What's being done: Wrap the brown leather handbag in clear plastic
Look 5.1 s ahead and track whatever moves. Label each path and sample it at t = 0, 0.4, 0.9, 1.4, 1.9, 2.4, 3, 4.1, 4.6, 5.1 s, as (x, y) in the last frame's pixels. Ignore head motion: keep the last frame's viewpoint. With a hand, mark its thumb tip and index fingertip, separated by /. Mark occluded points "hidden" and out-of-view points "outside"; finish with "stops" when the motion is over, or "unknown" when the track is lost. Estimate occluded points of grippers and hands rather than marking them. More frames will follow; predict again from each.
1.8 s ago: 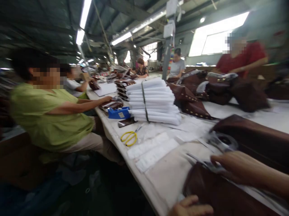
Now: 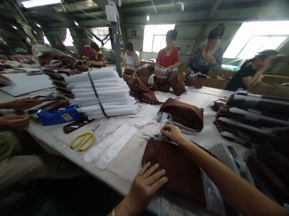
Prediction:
clear plastic wrapping strip: (163, 122) (164, 123) (163, 124) (161, 125) (166, 123) (166, 151) (164, 158) (164, 168) stops
brown leather handbag: (182, 173) (181, 171) (181, 171) (181, 171) (181, 175) (189, 175) (189, 173) stops
left hand: (160, 182)/(167, 179) (160, 182)/(167, 179) (160, 182)/(167, 179) (161, 182)/(168, 180) (162, 188)/(169, 184) (162, 189)/(169, 185) (161, 188)/(166, 180) (158, 186)/(169, 180) (158, 185)/(169, 179) (159, 191)/(168, 181)
right hand: (160, 131)/(162, 132) (162, 129)/(163, 129) (161, 133)/(160, 132) (158, 133)/(159, 134) (160, 132)/(160, 133) (168, 154)/(159, 149) (169, 180)/(157, 167) outside/(166, 212) outside (178, 210)/(166, 201)

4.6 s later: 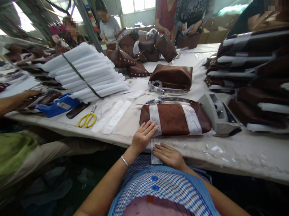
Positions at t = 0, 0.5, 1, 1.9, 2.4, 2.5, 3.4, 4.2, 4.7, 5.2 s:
brown leather handbag: (174, 119) (173, 119) (170, 118) (171, 118) (168, 117) (168, 116) (171, 118) (172, 118) (167, 118) (169, 118)
left hand: (151, 133)/(158, 126) (152, 136)/(158, 128) (150, 137)/(154, 125) (154, 134)/(154, 128) (152, 133)/(154, 129) (151, 133)/(154, 131) (150, 134)/(155, 126) stops
right hand: (158, 160)/(152, 153) (163, 140)/(154, 137) (166, 139)/(156, 135) (162, 146)/(155, 145) (160, 127)/(154, 126) (160, 125)/(155, 124) (155, 114)/(158, 113) (158, 131)/(155, 119) (196, 118)/(195, 112) (228, 112)/(227, 114)

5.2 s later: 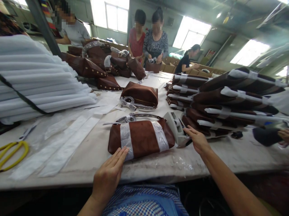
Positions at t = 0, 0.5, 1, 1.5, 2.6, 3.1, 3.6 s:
brown leather handbag: (141, 138) (141, 137) (140, 137) (137, 136) (143, 138) (148, 138) (147, 138)
piece of clear tape: (183, 125) (189, 147) (185, 149) (128, 153) hidden hidden hidden
left hand: (120, 161)/(128, 149) (121, 161)/(127, 150) (119, 161)/(125, 147) (121, 157)/(124, 142) (122, 159)/(128, 148) (127, 146)/(129, 134) (122, 140)/(117, 129)
right hand: (184, 128)/(183, 129) (192, 146)/(190, 146) (193, 154)/(186, 151) (132, 154)/(135, 152) (126, 119)/(129, 117) (133, 131)/(126, 125) (164, 143)/(164, 133)

